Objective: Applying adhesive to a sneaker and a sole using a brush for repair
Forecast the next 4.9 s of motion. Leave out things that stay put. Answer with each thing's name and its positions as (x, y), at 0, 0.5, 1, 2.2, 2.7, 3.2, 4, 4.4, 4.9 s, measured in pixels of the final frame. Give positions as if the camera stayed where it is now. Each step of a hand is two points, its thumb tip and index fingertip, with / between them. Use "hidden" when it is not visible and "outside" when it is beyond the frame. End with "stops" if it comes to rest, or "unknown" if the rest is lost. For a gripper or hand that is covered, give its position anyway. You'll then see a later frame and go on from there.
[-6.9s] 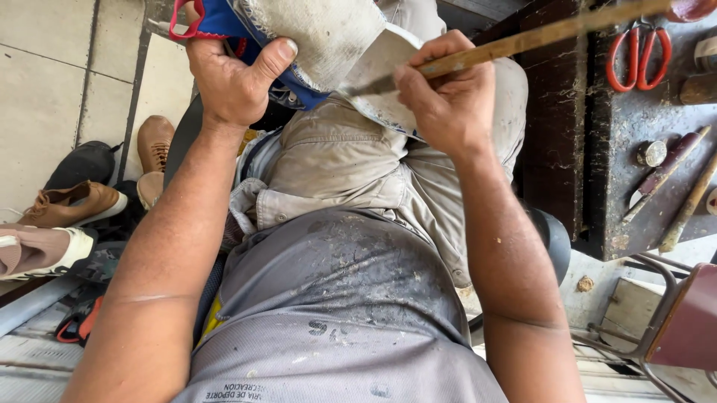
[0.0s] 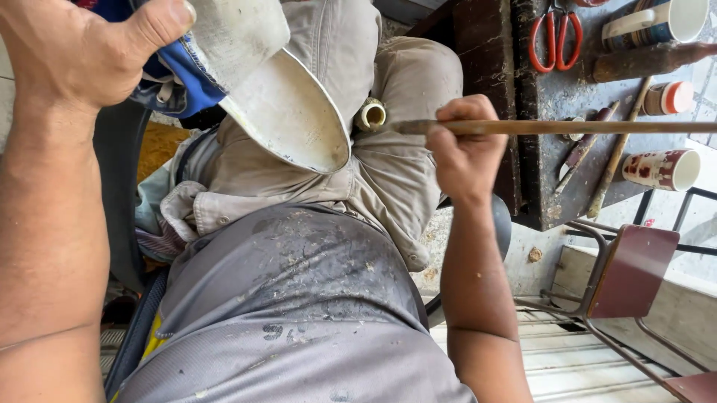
blue sneaker with peeling white sole: hidden hidden (231, 64) (287, 69) (291, 68) (295, 71) (295, 67) (286, 72) (289, 72)
long wooden glue brush: (566, 128) (452, 131) (478, 131) (426, 209) (388, 188) (431, 190) (455, 157) (559, 164) (451, 114)
right hand: (439, 129)/(442, 120) (380, 115)/(385, 120) (484, 124)/(483, 128) (341, 175)/(344, 173) (315, 137)/(312, 139) (367, 146)/(370, 150) (363, 127)/(367, 123) (458, 131)/(465, 127) (381, 112)/(391, 112)

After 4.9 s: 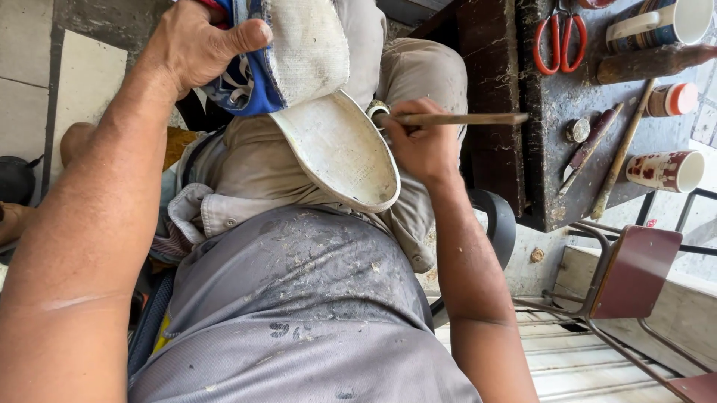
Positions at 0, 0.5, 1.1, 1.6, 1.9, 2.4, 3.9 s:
blue sneaker with peeling white sole: (294, 78) (292, 68) (290, 68) (286, 56) (294, 53) (312, 49) (332, 72)
long wooden glue brush: (454, 119) (503, 139) (484, 146) (457, 155) (473, 148) (475, 186) (502, 200)
left hand: (264, 33)/(235, 25) (255, 6)/(243, 7) (280, 7)/(214, 41) (268, 10)/(233, 35) (269, 83)/(250, 13) (307, 51)/(252, 11) (324, 90)/(259, 73)
right hand: (385, 117)/(394, 117) (471, 123)/(480, 126) outside (358, 127)/(370, 118) (371, 120)/(384, 112) (379, 141)/(393, 134) (390, 118)/(397, 121)

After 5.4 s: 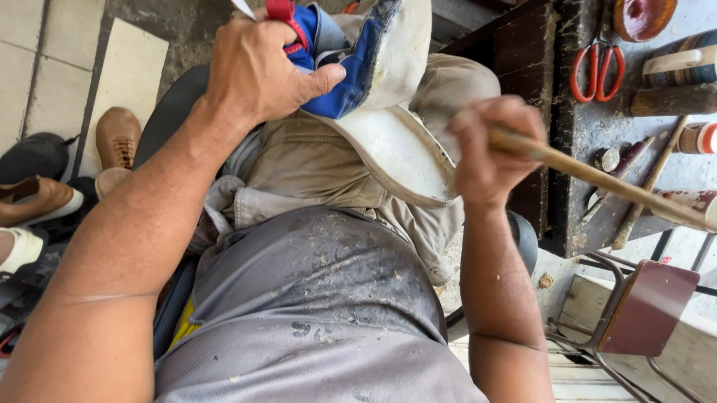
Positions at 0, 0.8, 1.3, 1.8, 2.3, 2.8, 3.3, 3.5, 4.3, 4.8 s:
blue sneaker with peeling white sole: (361, 73) (376, 99) (373, 101) (372, 92) (345, 71) (348, 72) (356, 66) (353, 71) (379, 84) (377, 83)
long wooden glue brush: (571, 168) (586, 222) (589, 238) (538, 275) (532, 182) (516, 156) (528, 139) (525, 150) (534, 174) (551, 173)
left hand: (345, 69)/(275, 68) (353, 126)/(296, 97) (351, 132)/(302, 95) (350, 124)/(300, 80) (320, 94)/(272, 89) (320, 62)/(266, 76) (332, 91)/(283, 69) (338, 90)/(273, 89) (343, 105)/(293, 96) (344, 109)/(295, 110)
right hand: (455, 119)/(468, 125) (491, 149)/(509, 153) (485, 144)/(485, 158) (433, 175)/(426, 192) (406, 143)/(415, 141) (387, 129)/(403, 126) (410, 119)/(426, 121) (406, 129)/(421, 130) (413, 147)/(428, 146) (455, 137)/(471, 140)

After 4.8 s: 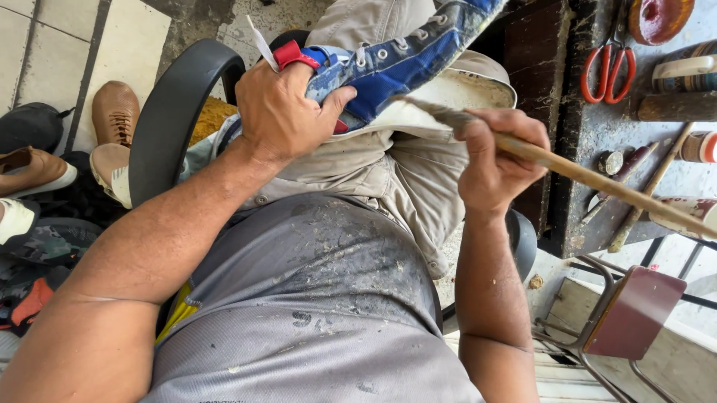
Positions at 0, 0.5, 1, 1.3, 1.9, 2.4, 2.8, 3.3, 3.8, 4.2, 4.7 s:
blue sneaker with peeling white sole: (392, 69) (384, 59) (388, 73) (391, 74) (388, 68) (392, 67) (328, 47) (377, 69) (387, 65) (391, 67) (376, 61)
long wooden glue brush: (566, 167) (568, 202) (610, 204) (667, 164) (635, 147) (555, 200) (621, 195) (477, 137) (550, 152) (656, 201) (572, 188)
left hand: (357, 94)/(308, 92) (343, 85)/(302, 72) (348, 98)/(302, 86) (349, 98)/(301, 89) (347, 95)/(303, 85) (350, 95)/(310, 82) (295, 69)/(235, 89) (319, 121)/(292, 82) (326, 121)/(308, 29) (362, 142)/(348, 22) (325, 114)/(320, 35)
right hand: (471, 127)/(487, 131) (486, 120)/(497, 136) (518, 108)/(524, 118) (562, 84)/(576, 91) (520, 100)/(538, 113) (429, 152)/(443, 157) (568, 168)/(564, 176) (424, 128)/(428, 123) (504, 132)/(509, 136) (686, 200)/(668, 190) (554, 184)/(550, 174)

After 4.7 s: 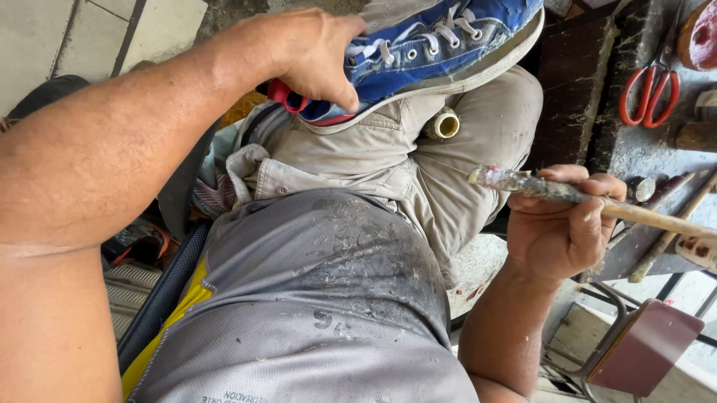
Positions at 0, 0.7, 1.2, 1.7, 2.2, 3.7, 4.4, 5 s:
blue sneaker with peeling white sole: (414, 58) (426, 60) (436, 65) (434, 60) (407, 49) (392, 65) stops
long wooden glue brush: (611, 207) (547, 179) (509, 130) (509, 106) (551, 140) (530, 135) (548, 176) (559, 116)
left hand: (357, 108)/(360, 27) (332, 97)/(346, 42) (336, 104)/(355, 54) (339, 106)/(354, 56) (341, 81)/(349, 34) (341, 83)/(345, 36) (334, 83)/(349, 28) (337, 88)/(341, 41)
right hand: (591, 202)/(587, 191) (447, 167)/(478, 155) (372, 138)/(394, 123) (378, 118)/(400, 114) (450, 119)/(483, 122) (372, 134)/(399, 123) (390, 127)/(418, 126) (398, 109)/(421, 103)

